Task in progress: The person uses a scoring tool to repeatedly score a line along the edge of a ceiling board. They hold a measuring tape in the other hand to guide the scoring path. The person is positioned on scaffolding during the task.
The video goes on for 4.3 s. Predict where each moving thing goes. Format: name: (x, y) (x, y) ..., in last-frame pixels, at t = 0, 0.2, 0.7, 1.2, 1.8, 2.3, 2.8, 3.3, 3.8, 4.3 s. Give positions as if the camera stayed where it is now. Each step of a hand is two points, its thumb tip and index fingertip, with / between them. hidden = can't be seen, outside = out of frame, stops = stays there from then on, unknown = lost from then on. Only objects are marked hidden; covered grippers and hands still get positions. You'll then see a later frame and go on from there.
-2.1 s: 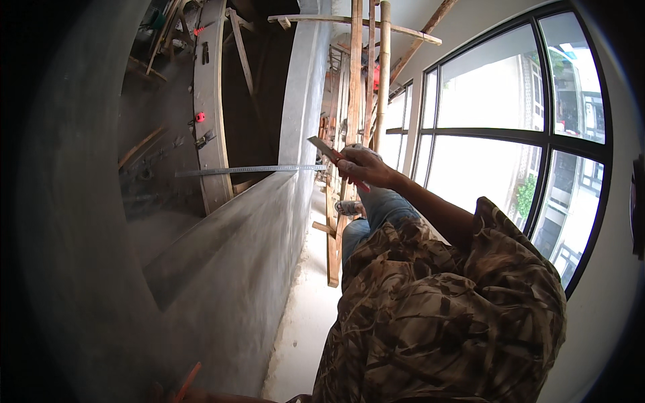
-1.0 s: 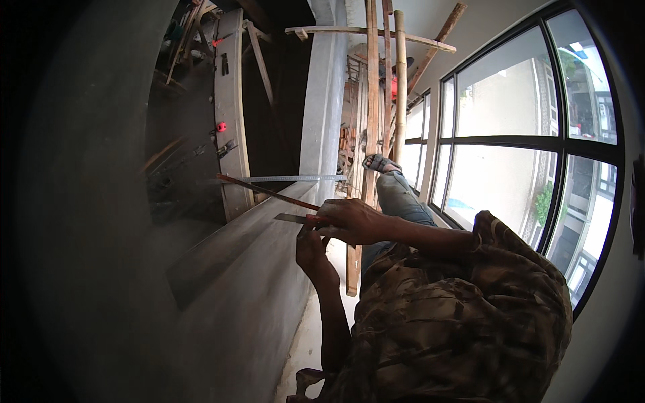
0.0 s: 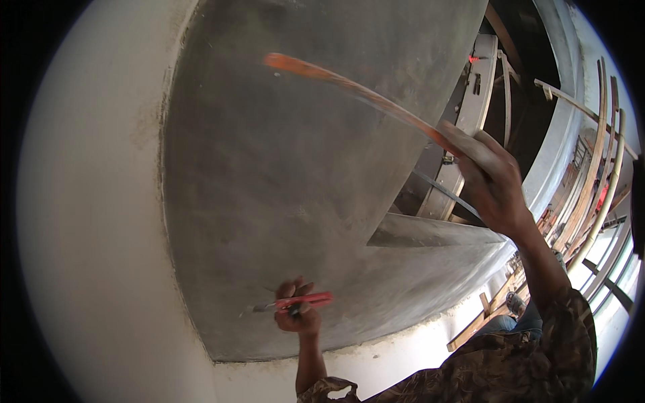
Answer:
orange hacksaw blade: (408, 118) (325, 83) (308, 88) (323, 45) (329, 32) (317, 43) (311, 56) (311, 63) (403, 98) (425, 100)
red utility knife: (293, 301) (252, 289) (254, 284) stops
left hand: (304, 305)/(275, 283) (267, 290)/(254, 275) (267, 283)/(262, 276) (268, 285)/(259, 276) (269, 281)/(261, 277) (266, 284)/(259, 276) (268, 285)/(260, 276) (266, 287)/(257, 275) (268, 286)/(257, 274) (263, 281)/(254, 271)
right hand: (468, 164)/(448, 128) (382, 117)/(343, 87) (360, 122)/(324, 91) (373, 79)/(343, 50) (379, 55)/(346, 34) (332, 49)/(306, 18) (337, 82)/(301, 47) (330, 83)/(299, 50) (414, 97)/(393, 110) (430, 96)/(412, 105)

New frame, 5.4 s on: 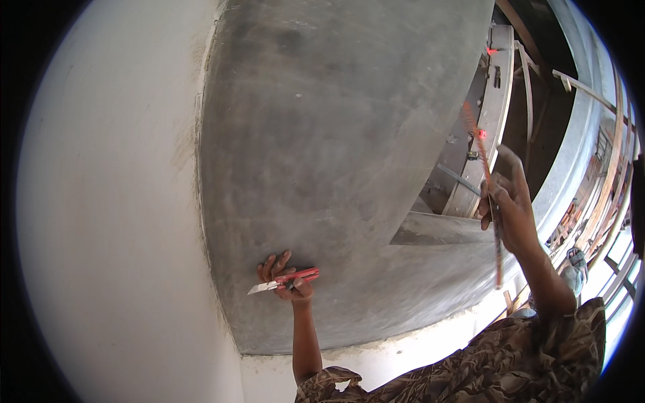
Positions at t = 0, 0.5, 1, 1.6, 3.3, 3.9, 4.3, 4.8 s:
orange hacksaw blade: (492, 196) (321, 125) (301, 124) (298, 114) (279, 162) (272, 165) (277, 153) (256, 125)
left hand: (297, 280)/(290, 274) (296, 279)/(291, 272) (295, 280)/(286, 269) (294, 281)/(287, 274) (295, 286)/(286, 279) (289, 295)/(270, 286) (289, 292)/(285, 277) (298, 282)/(289, 273)
right hand: (493, 185)/(493, 159) (330, 129)/(309, 109) (305, 128)/(284, 113) (302, 114)/(281, 101) (296, 176)/(257, 141) (290, 172)/(249, 137) (291, 159)/(258, 138) (255, 126)/(225, 120)

